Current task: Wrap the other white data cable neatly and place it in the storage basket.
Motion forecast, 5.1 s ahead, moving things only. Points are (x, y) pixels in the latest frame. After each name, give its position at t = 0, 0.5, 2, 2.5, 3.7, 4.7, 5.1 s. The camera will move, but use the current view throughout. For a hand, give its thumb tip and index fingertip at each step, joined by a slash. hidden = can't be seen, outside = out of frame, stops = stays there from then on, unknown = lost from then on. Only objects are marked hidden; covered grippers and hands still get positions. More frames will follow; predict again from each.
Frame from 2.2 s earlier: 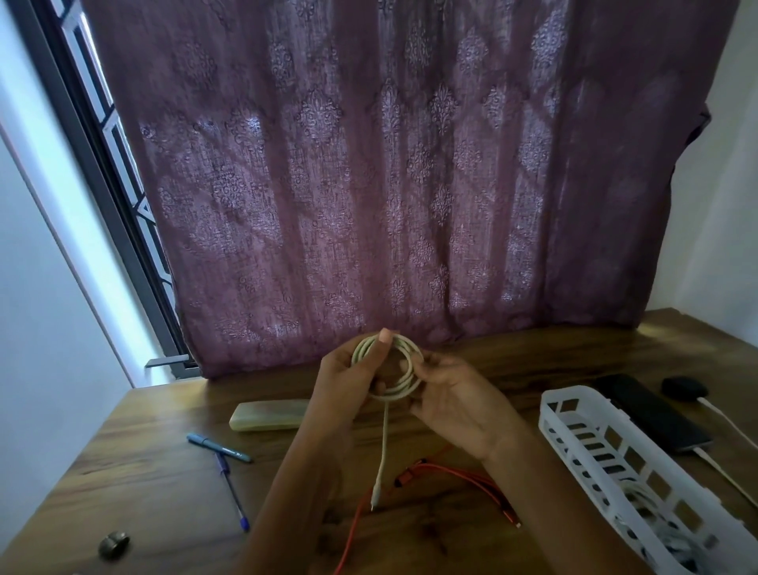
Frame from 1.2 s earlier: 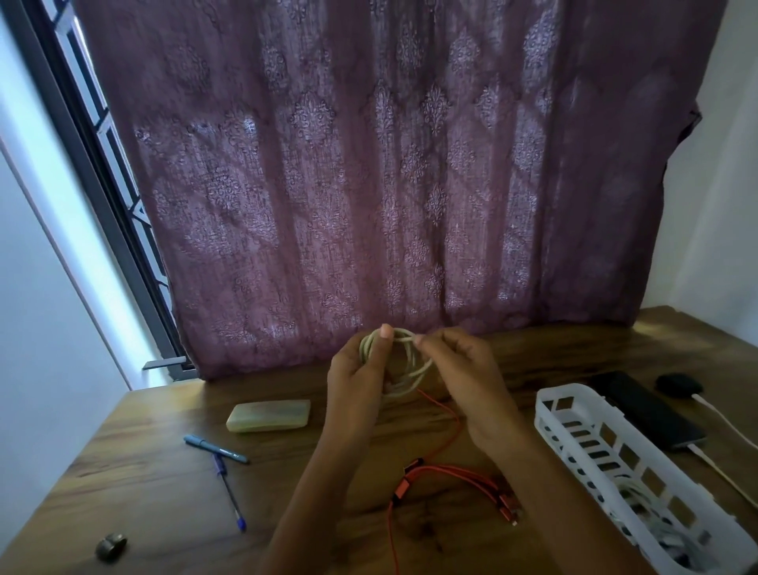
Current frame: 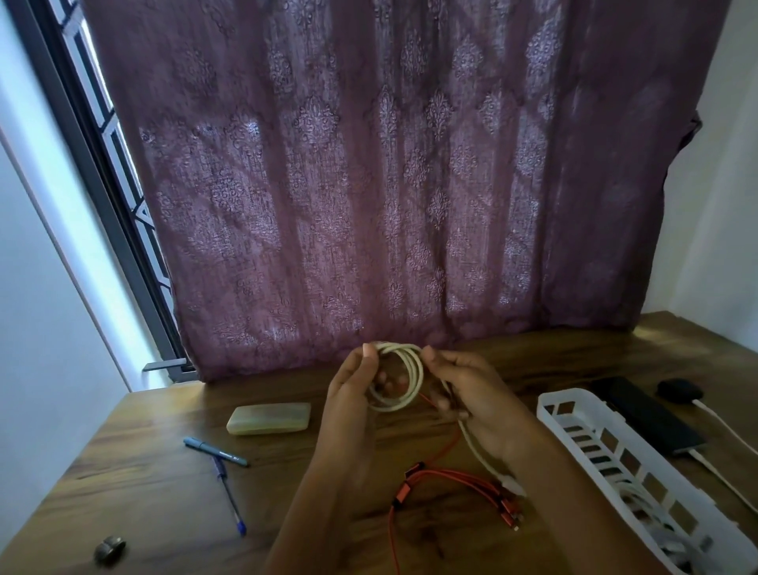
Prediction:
off-white coiled data cable: (396, 376) (413, 396) (400, 385) (394, 378) (389, 375) (411, 408) (401, 382)
left hand: (378, 346)/(401, 350) (405, 356)/(419, 359) (384, 363)/(390, 355) (381, 363)/(387, 356) (377, 362)/(390, 341) (395, 383)/(410, 372) (380, 360)/(388, 340)
right hand: (419, 350)/(407, 369) (415, 348)/(402, 363) (410, 370)/(412, 344) (413, 362)/(408, 361) (410, 354)/(411, 360) (420, 359)/(418, 364) (422, 359)/(403, 367)

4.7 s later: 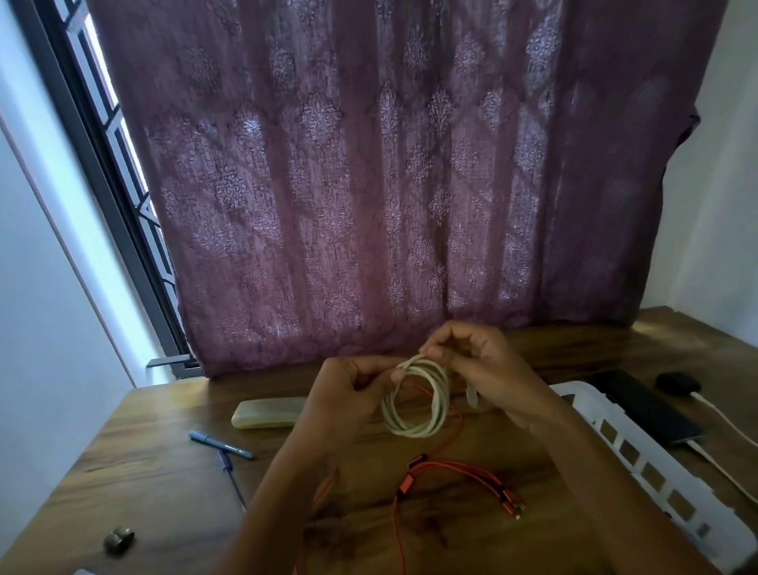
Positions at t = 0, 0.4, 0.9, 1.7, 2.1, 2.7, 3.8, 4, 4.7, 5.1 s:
off-white coiled data cable: (416, 397) (405, 372) (410, 372) (399, 377) (405, 405) (415, 408) (506, 421) (589, 416) (587, 443) (594, 449)
left hand: (400, 373)/(414, 363) (385, 351)/(393, 331) (385, 354)/(396, 327) (380, 374)/(383, 348) (396, 402)/(407, 364) (397, 377)/(416, 369) (499, 396)/(516, 401) (549, 398)/(562, 400) (590, 449)/(577, 421) (589, 444)/(569, 419)
right hand: (424, 350)/(422, 355) (426, 350)/(408, 357) (421, 357)/(401, 349) (416, 369)/(416, 370) (421, 384)/(410, 390) (433, 383)/(427, 391) (534, 417)/(539, 414) (611, 416)/(620, 414) (607, 430)/(605, 434) (609, 444)/(603, 440)

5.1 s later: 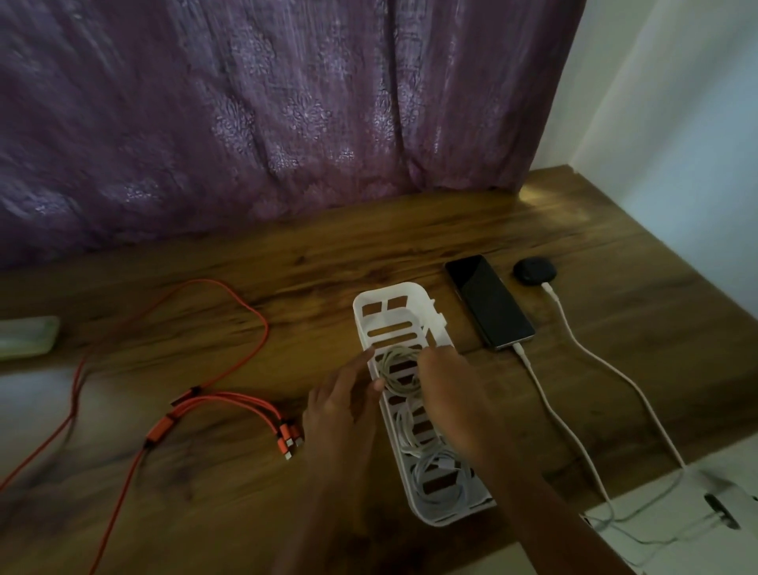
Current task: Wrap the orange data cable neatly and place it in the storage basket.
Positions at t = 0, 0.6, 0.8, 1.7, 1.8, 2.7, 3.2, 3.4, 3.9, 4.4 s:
orange multi-connector data cable: (160, 429) (160, 429) (228, 403) (123, 392) (87, 374) outside (11, 289) (2, 312) (16, 364) (0, 375)
left hand: (380, 378)/(370, 343) (260, 411)/(257, 390) (176, 436)/(180, 416) (30, 450)/(51, 383) (26, 427)/(60, 399) outside outside outside outside outside
right hand: (415, 367)/(415, 357) (282, 374)/(289, 358) (235, 419)/(263, 389) (27, 448)/(17, 413) outside outside (34, 380)/(18, 378) (1, 427)/(4, 339) outside outside

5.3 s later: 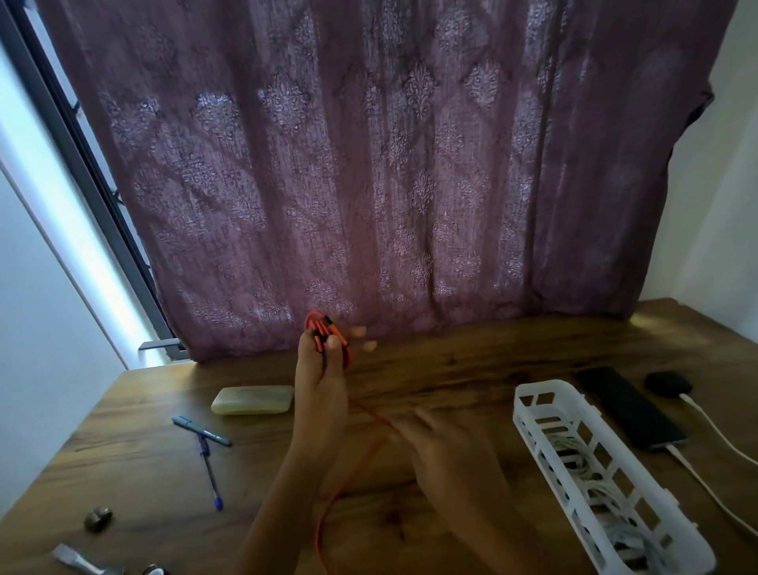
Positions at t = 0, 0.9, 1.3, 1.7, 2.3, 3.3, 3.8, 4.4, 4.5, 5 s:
orange multi-connector data cable: (328, 336) (415, 370) (355, 353) (366, 343) (420, 359) (344, 303) (404, 347) (417, 340) (408, 341) (403, 361)
left hand: (337, 335)/(349, 335) (386, 332)/(422, 362) (333, 326)/(371, 322) (381, 349)/(384, 354) (417, 327)/(440, 365) (346, 294)/(366, 297) (404, 329)/(419, 352) (380, 300)/(428, 321) (373, 306)/(422, 324) (403, 330)/(409, 362)
right hand: (396, 445)/(382, 418) (447, 332)/(436, 328) (428, 393)/(418, 380) (414, 431)/(400, 416) (425, 323)/(411, 327) (410, 388)/(396, 373) (422, 321)/(409, 319) (432, 317)/(411, 327) (426, 317)/(413, 348) (412, 354)/(395, 361)

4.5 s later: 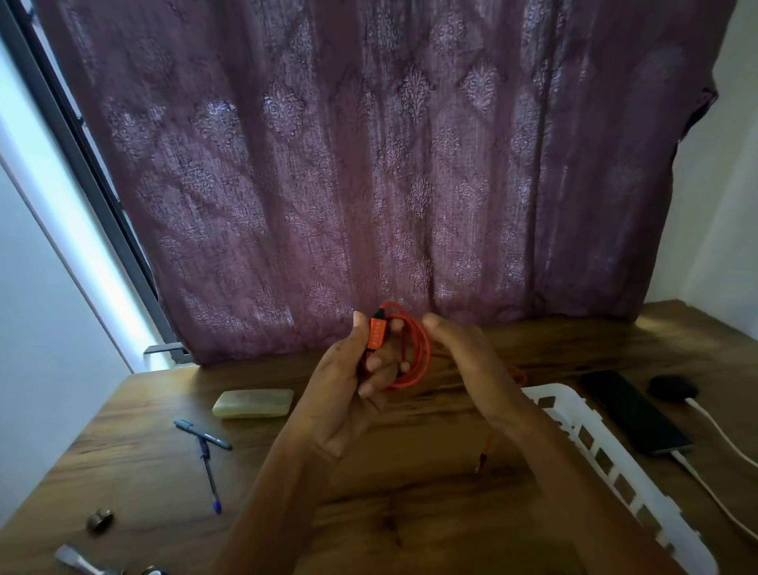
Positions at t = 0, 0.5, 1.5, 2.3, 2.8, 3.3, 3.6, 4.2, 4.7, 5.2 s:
orange multi-connector data cable: (397, 345) (393, 365) (385, 368) (404, 401) (387, 391) (375, 405) (370, 395) (382, 403) (378, 400) (392, 395)
left hand: (361, 310)/(410, 328) (392, 334)/(399, 366) (378, 339)/(391, 367) (391, 373)/(401, 393) (367, 363)/(385, 378) (359, 375)/(379, 391) (353, 369)/(367, 377) (358, 390)/(383, 385) (358, 408)/(375, 399) (374, 408)/(387, 391)
right hand: (414, 321)/(404, 352) (402, 358)/(386, 365) (399, 368)/(399, 373) (442, 373)/(425, 391) (439, 401)/(438, 348) (490, 345)/(478, 341) (482, 377)/(484, 349) (490, 348)/(456, 347) (516, 316)/(490, 319) (456, 361)/(471, 337)

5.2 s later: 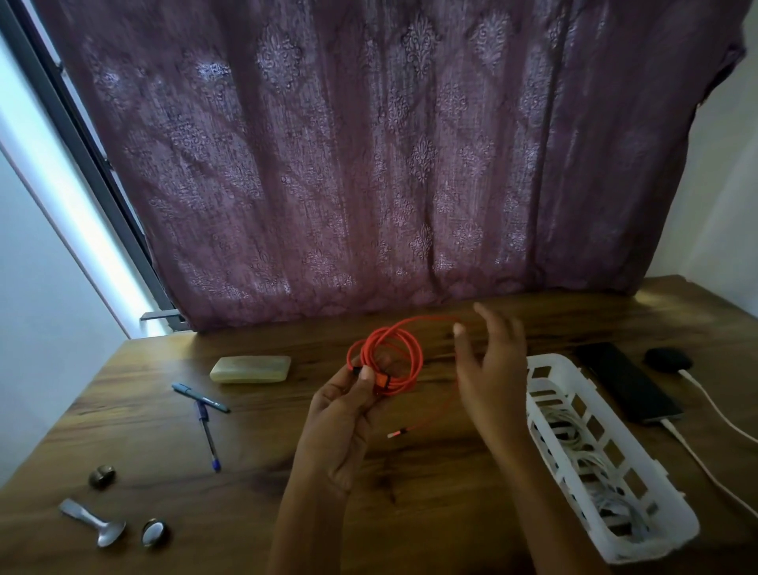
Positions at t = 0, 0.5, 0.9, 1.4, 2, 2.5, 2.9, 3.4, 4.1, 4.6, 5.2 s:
orange multi-connector data cable: (390, 358) (415, 393) (418, 402) (407, 383) (412, 386) (412, 384) (395, 371) (406, 387) (407, 380) (360, 363) (360, 370)
left hand: (371, 370)/(385, 354) (397, 373)/(414, 372) (409, 381)/(428, 387) (390, 364)/(389, 342) (392, 366)/(404, 343) (395, 364)/(401, 350) (370, 351)/(370, 342) (385, 374)/(406, 360) (377, 364)/(388, 338) (334, 361)/(340, 341) (337, 369)/(345, 348)
right hand: (455, 326)/(471, 303) (419, 368)/(407, 346) (424, 380)/(380, 332) (409, 363)/(419, 333) (420, 357)/(448, 322) (431, 348)/(420, 342) (404, 359)/(416, 366) (428, 363)/(427, 358) (444, 354)/(442, 356) (469, 377)/(442, 349) (486, 340)/(469, 336)

